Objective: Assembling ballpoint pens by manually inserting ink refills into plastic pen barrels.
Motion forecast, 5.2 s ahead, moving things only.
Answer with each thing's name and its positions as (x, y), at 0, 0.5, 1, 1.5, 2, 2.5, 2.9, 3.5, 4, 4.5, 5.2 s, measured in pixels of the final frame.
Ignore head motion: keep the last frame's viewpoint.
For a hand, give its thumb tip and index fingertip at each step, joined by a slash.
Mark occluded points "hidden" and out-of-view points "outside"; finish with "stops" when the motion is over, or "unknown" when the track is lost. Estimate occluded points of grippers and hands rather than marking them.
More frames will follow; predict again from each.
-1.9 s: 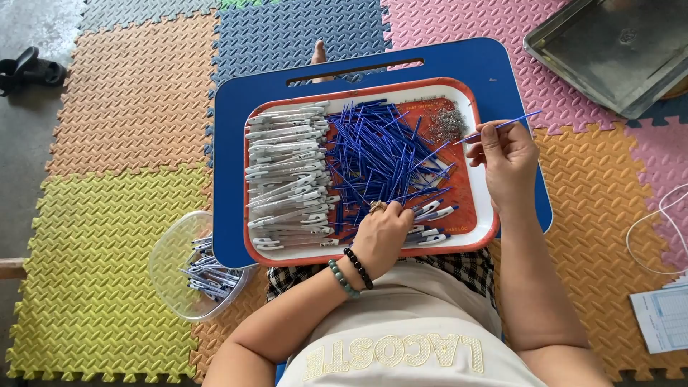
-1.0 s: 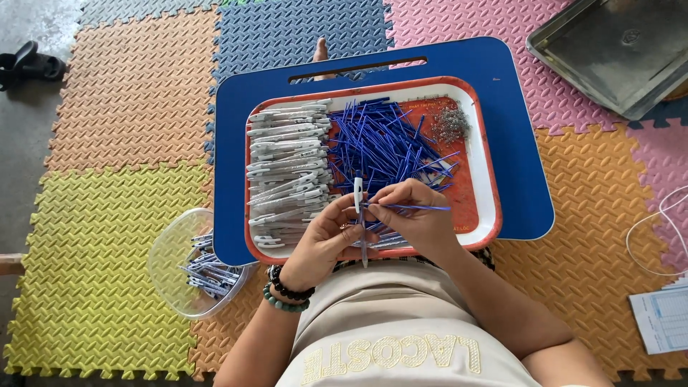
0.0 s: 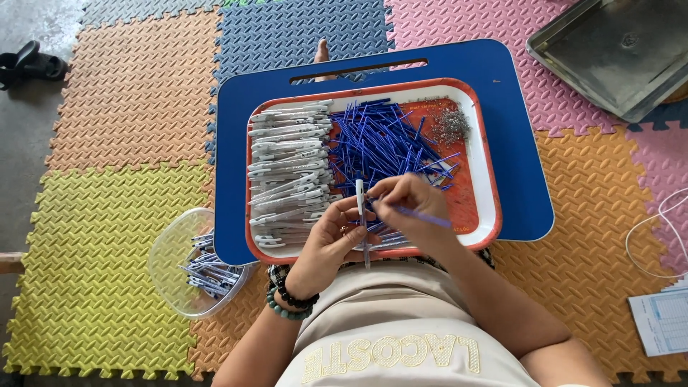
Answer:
blue ink refill: (414, 214) (416, 178) (435, 133) (417, 137) (440, 123) (462, 109) (479, 98) (495, 126) (472, 162) (446, 180) (426, 194)
clear pen barrel with white clip: (363, 223) (358, 237) (342, 255) (344, 235) (327, 232) (332, 203) (290, 155) hidden hidden hidden hidden
clear pen barrel with white clip: hidden hidden hidden hidden hidden hidden (406, 222) (406, 222) (406, 222) (397, 227) (351, 215)
blue ink refill: hidden hidden (375, 171) (366, 187) hidden hidden hidden hidden hidden hidden hidden
left hand: (361, 227)/(361, 199) (356, 242)/(363, 211) (340, 258)/(348, 217) (345, 227)/(345, 219) (328, 225)/(323, 217) (332, 215)/(331, 196) (288, 157)/(288, 156) (364, 210)/(367, 204) (376, 237)/(375, 237) (366, 232)/(365, 229) (329, 193)/(332, 175)
right hand: (376, 208)/(386, 206) (371, 180)/(369, 186) (402, 123)/(400, 131) (380, 131)/(381, 141) (370, 176)/(384, 153) (384, 185)/(381, 188) (463, 112)/(465, 118) (473, 143)/(477, 139) (458, 178)/(459, 174) (437, 201)/(435, 197) (401, 212)/(409, 200)

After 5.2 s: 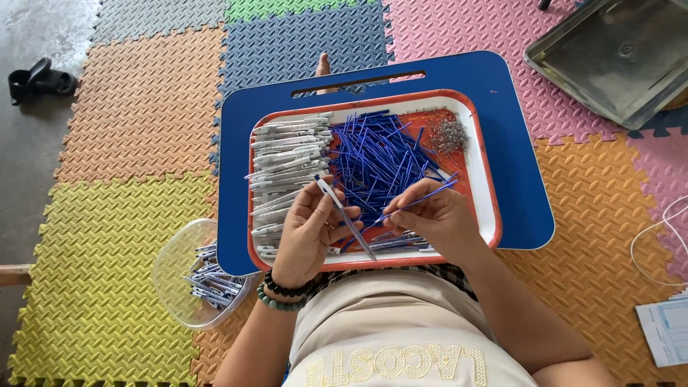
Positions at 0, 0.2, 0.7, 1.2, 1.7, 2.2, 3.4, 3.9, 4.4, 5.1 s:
blue ink refill: (419, 199) (402, 196) (401, 209) (399, 220) (395, 188) hidden hidden hidden (413, 163) (494, 113)
clear pen barrel with white clip: (346, 219) (351, 229) (361, 233) (362, 233) (358, 231) (365, 243) (345, 215) (335, 237) (272, 214) (286, 186)
left hand: (324, 198)/(327, 180) (342, 212)/(343, 185) (362, 234)/(349, 193) (365, 236)/(348, 197) (361, 228)/(345, 191) (368, 243)/(362, 205) (355, 196)/(357, 188) (346, 217)/(350, 210) (271, 195)/(283, 186) (276, 195)/(270, 184)
right hand: (396, 216)/(403, 205) (378, 213)/(381, 205) (364, 222)/(370, 218) (363, 226)/(369, 221) (378, 208)/(390, 153) (365, 195)/(368, 201) (378, 173)/(364, 183) (377, 190)/(362, 194) (422, 153)/(407, 156) (491, 108)/(485, 114)

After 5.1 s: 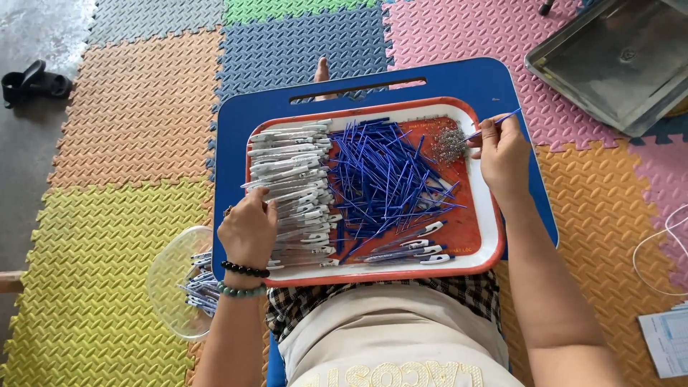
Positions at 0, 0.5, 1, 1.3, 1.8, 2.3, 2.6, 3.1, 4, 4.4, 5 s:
blue ink refill: (492, 125) (510, 133) (500, 158) (453, 187) (406, 220) (406, 224) (403, 220) (410, 216) (418, 200) (440, 180) (409, 202)
clear pen barrel with white clip: (406, 238) (406, 238) (406, 233) (371, 219) (363, 233) (362, 237) (364, 235) (358, 236) (359, 253) (352, 262) (346, 256)
left hand: (271, 205)/(265, 193) (396, 235)/(397, 226) (398, 234)/(409, 226) (366, 218)/(371, 196) (356, 233)/(360, 211) (359, 235)/(362, 212) (359, 232)/(359, 211) (357, 233)/(355, 209) (358, 250)/(364, 227) (353, 257)/(362, 231) (346, 247)/(349, 221)
right hand: (489, 119)/(483, 125) (517, 127)/(501, 133) (476, 166)/(478, 163) (422, 199)/(430, 192) (366, 227)/(376, 221) (363, 231)/(371, 226) (364, 228)/(373, 225) (371, 215)/(384, 222) (380, 201)/(374, 204) (405, 166)/(395, 168) (373, 197)/(361, 188)

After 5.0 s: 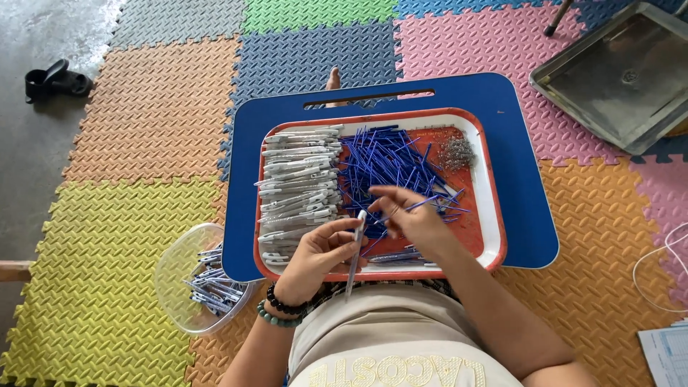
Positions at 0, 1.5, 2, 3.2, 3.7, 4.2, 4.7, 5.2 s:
blue ink refill: (417, 204) hidden hidden (498, 135) (451, 173) (499, 167) (497, 186) (420, 223)
clear pen barrel with white clip: (355, 254) (317, 253) (320, 261) (290, 183) hidden hidden hidden hidden
clear pen barrel with white clip: hidden hidden hidden (399, 252) (399, 252) (402, 250) (394, 247) (374, 236)
blue ink refill: hidden (374, 213) (377, 212) (490, 120) hidden hidden hidden hidden
left hand: (355, 245)/(358, 220) (329, 231)/(336, 229) (330, 240)/(336, 237) (274, 189)/(274, 183) (339, 218)/(344, 215) (401, 257)/(399, 249) (397, 247)/(400, 237) (369, 236)/(372, 211)
right hand: (382, 197)/(371, 189) (385, 202)/(376, 206) (382, 209)/(379, 206) (475, 123)/(477, 136) (427, 168)/(425, 166) (475, 175)/(480, 167) (454, 190)/(461, 185) (382, 230)/(390, 223)

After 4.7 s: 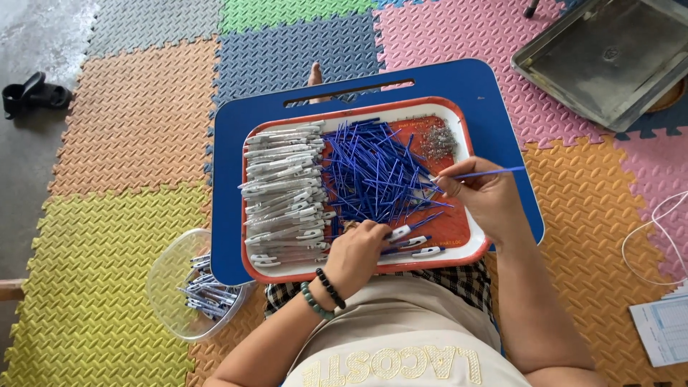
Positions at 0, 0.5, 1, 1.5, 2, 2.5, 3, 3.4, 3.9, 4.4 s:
blue ink refill: (478, 174) (403, 216) (397, 226) (386, 245) (393, 189) (426, 157) (415, 146) (392, 198) stops
clear pen barrel with white clip: (383, 241) (360, 232) (358, 234) (356, 233) (357, 254) (342, 272) (334, 272) (347, 264) (316, 244) (281, 228)
blue ink refill: hidden hidden hidden hidden hidden (370, 197) (352, 199) (358, 191) (361, 202) (364, 197)
left hand: (386, 240)/(388, 231) (355, 231)/(357, 206) (354, 235)/(353, 209) (352, 233)/(348, 209) (355, 247)/(358, 225) (342, 267)/(347, 237) (333, 266)/(339, 226) (346, 254)/(351, 217) (323, 225)/(332, 222) (286, 214)/(302, 214)
right hand: (437, 181)/(443, 175) (366, 225)/(373, 217) (356, 229)/(361, 223) (357, 230)/(356, 228) (355, 205)/(361, 211) (392, 147)/(389, 153) (376, 146)/(384, 152) (355, 197)/(352, 205) (361, 202)/(358, 207) (362, 195)/(360, 202)

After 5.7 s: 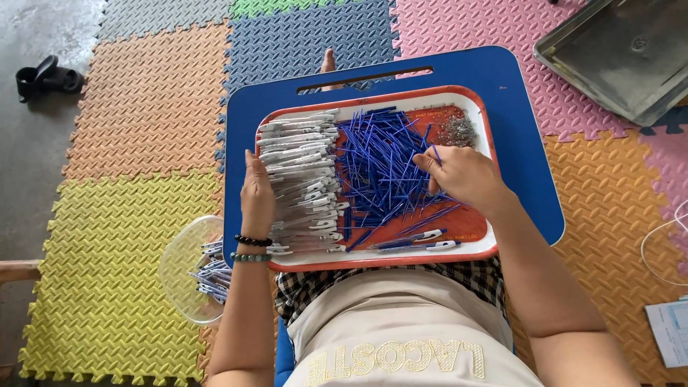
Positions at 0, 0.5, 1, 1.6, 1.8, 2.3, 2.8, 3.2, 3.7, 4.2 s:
blue ink refill: (436, 156) (429, 189) (420, 226) (382, 196) (381, 196) (406, 214) (409, 229) (400, 244) (420, 179) (459, 145)
clear pen barrel with white clip: (407, 240) (408, 234) (381, 217) (358, 220) (350, 222) (354, 227) (360, 228) (361, 224) (366, 229) (352, 245)
left hand: (253, 159)/(247, 148) (276, 166)/(262, 146) (385, 231)/(388, 201) (367, 221)/(372, 222) (362, 218)/(364, 221) (349, 219)/(362, 192) (356, 223)/(364, 192) (359, 223)/(361, 193) (361, 223)/(375, 199) (350, 241)/(364, 218)
right hand: (416, 156)/(428, 180) (436, 233)/(434, 224) (397, 212)/(394, 202) (397, 181)/(364, 183) (373, 204)/(363, 198) (367, 222)/(372, 214) (367, 225)/(372, 221) (366, 223)/(369, 224) (379, 184)/(378, 187) (418, 137)/(411, 144)

